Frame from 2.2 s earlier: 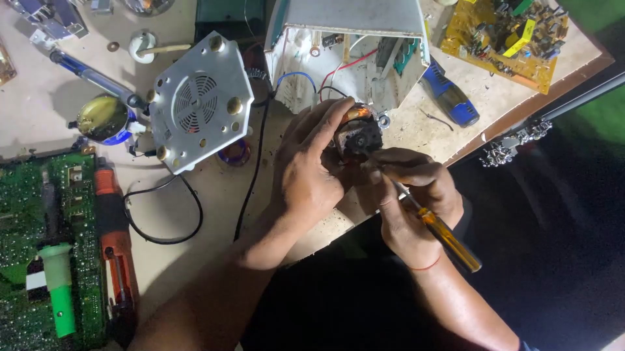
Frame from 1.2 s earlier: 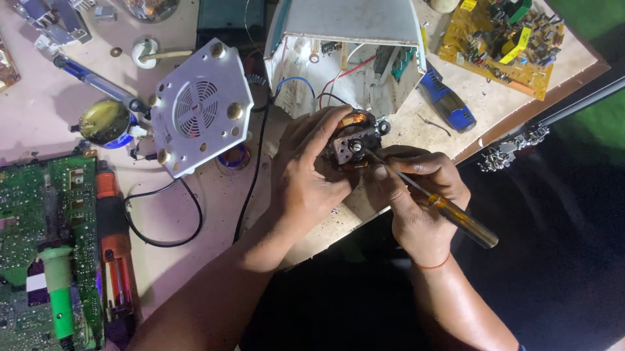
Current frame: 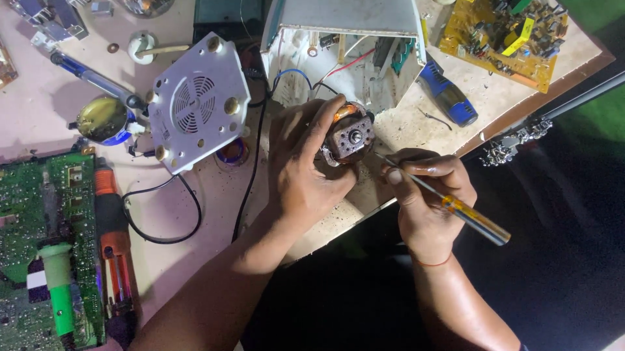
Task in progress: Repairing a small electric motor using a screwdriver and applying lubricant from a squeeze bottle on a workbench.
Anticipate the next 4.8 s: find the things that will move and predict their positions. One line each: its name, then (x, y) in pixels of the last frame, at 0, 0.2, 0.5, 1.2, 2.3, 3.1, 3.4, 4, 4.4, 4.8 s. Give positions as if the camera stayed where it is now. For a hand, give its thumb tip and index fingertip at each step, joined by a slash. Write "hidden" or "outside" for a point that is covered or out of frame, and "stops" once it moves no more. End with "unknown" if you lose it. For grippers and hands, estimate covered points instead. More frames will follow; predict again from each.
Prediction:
yellow-handled screwdriver: (447, 201) (432, 208) (423, 207) (425, 208) (429, 206) (425, 206) (419, 208) (423, 207) (429, 204) (424, 203)
right hand: (390, 173)/(409, 170) (376, 171)/(399, 170) (371, 167)/(394, 166) (372, 162)/(391, 172) (369, 165)/(392, 170) (367, 164)/(393, 171) (360, 170)/(385, 171) (361, 168)/(387, 172) (367, 166)/(395, 170) (366, 164)/(390, 169)

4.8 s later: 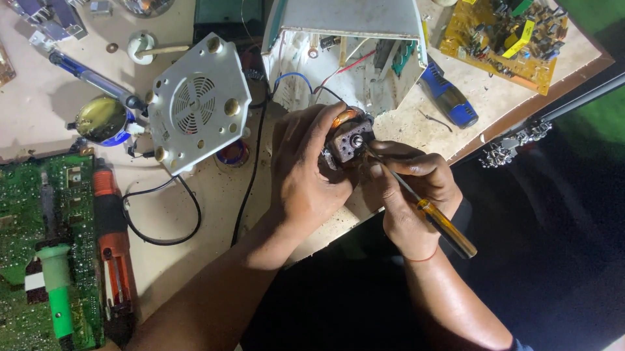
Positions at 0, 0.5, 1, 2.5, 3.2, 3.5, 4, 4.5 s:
small electric motor: (351, 138) (347, 137) (339, 124) (348, 126) (340, 124) stops
yellow-handled screwdriver: (424, 205) (447, 202) (478, 189) (392, 157) (385, 153) stops
left hand: (347, 158)/(343, 102) (348, 158)/(336, 101) (355, 154)/(325, 90) (348, 158)/(331, 91) (355, 160)/(318, 96) (352, 159)/(318, 92) (348, 158)/(316, 94) (353, 159)/(321, 93)
right hand: (365, 166)/(390, 170) (380, 159)/(409, 165) (429, 152)/(446, 154) (344, 147)/(362, 100) (333, 146)/(339, 108) stops

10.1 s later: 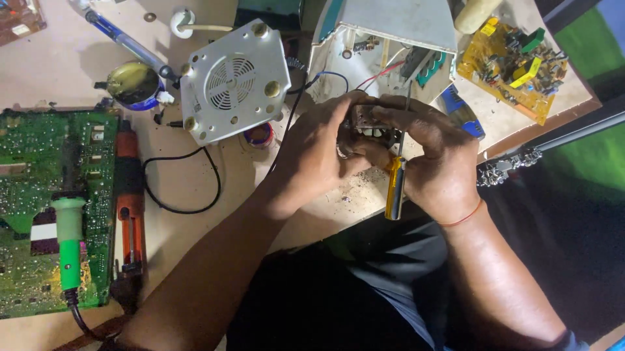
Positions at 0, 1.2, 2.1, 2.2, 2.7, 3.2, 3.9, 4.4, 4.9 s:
yellow-handled screwdriver: (399, 159) (398, 145) (400, 145) (400, 145) (402, 147) (406, 149) (409, 151) (407, 151) (405, 147)
left hand: (367, 158)/(358, 96) (385, 160)/(364, 98) (383, 160)/(366, 93) (383, 158)/(366, 93) (388, 156)/(367, 89) (387, 162)/(365, 97) (392, 155)/(372, 93) (384, 156)/(369, 94) (384, 154)/(367, 93)
right hand: (360, 145)/(375, 113) (413, 119)/(381, 108) (416, 123)/(379, 107) (415, 122)/(376, 107) (416, 129)/(377, 108) (422, 127)/(381, 111) (425, 127)/(387, 108) (425, 131)/(384, 108) (422, 126)/(383, 107)

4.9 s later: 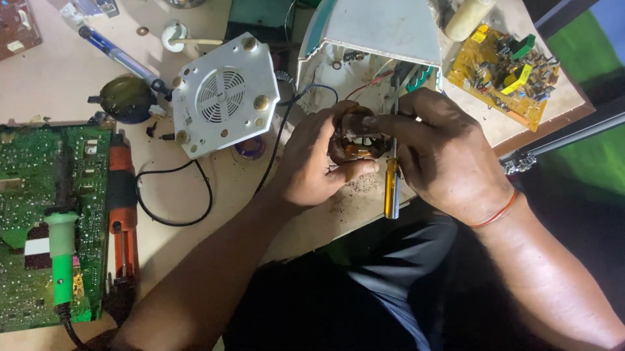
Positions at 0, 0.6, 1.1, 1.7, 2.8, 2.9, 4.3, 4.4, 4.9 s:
small electric motor: (358, 137) (360, 137) (359, 138) (359, 138) (356, 137) (359, 141) (348, 118) stops
yellow-handled screwdriver: (394, 160) (395, 161) (393, 161) (393, 162) (465, 153) (565, 122) hidden hidden hidden
left hand: (374, 166)/(355, 106) (373, 166)/(354, 107) (373, 166)/(355, 108) (373, 168)/(354, 108) (370, 169)/(348, 104) (371, 173)/(351, 108) (349, 124)/(336, 93) (351, 127)/(338, 97) (347, 119)/(336, 94)
right hand: (410, 139)/(371, 121) (412, 138)/(371, 121) (413, 138)/(372, 121) (409, 141)/(368, 125) (465, 115)/(449, 121) (536, 94)/(524, 95) (373, 156)/(379, 152) (373, 152)/(381, 152) (373, 147)/(373, 145)

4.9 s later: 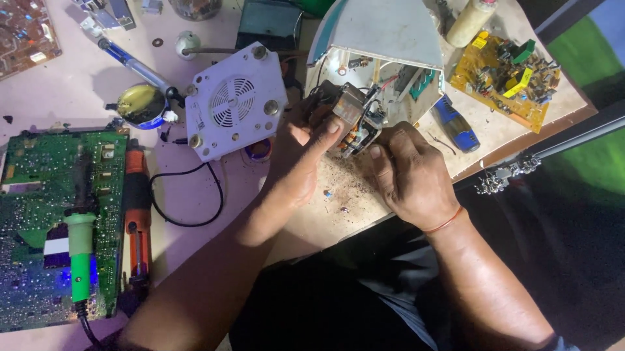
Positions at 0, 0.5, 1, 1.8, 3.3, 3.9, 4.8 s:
small electric motor: (352, 119) (354, 118) (357, 119) (350, 117) (361, 131) (377, 149) (382, 162)
left hand: (353, 120)/(342, 98) (351, 122)/(337, 94) (354, 125)/(342, 99) (351, 111)/(343, 84) (379, 168)/(338, 98) (399, 181)/(370, 110) (388, 173)/(381, 129)
right hand: (378, 148)/(378, 146) (383, 140)/(376, 159) (380, 145)/(380, 164) (377, 145)/(370, 166) (366, 162)/(362, 185) (361, 172)/(360, 151) (366, 172)/(363, 160)

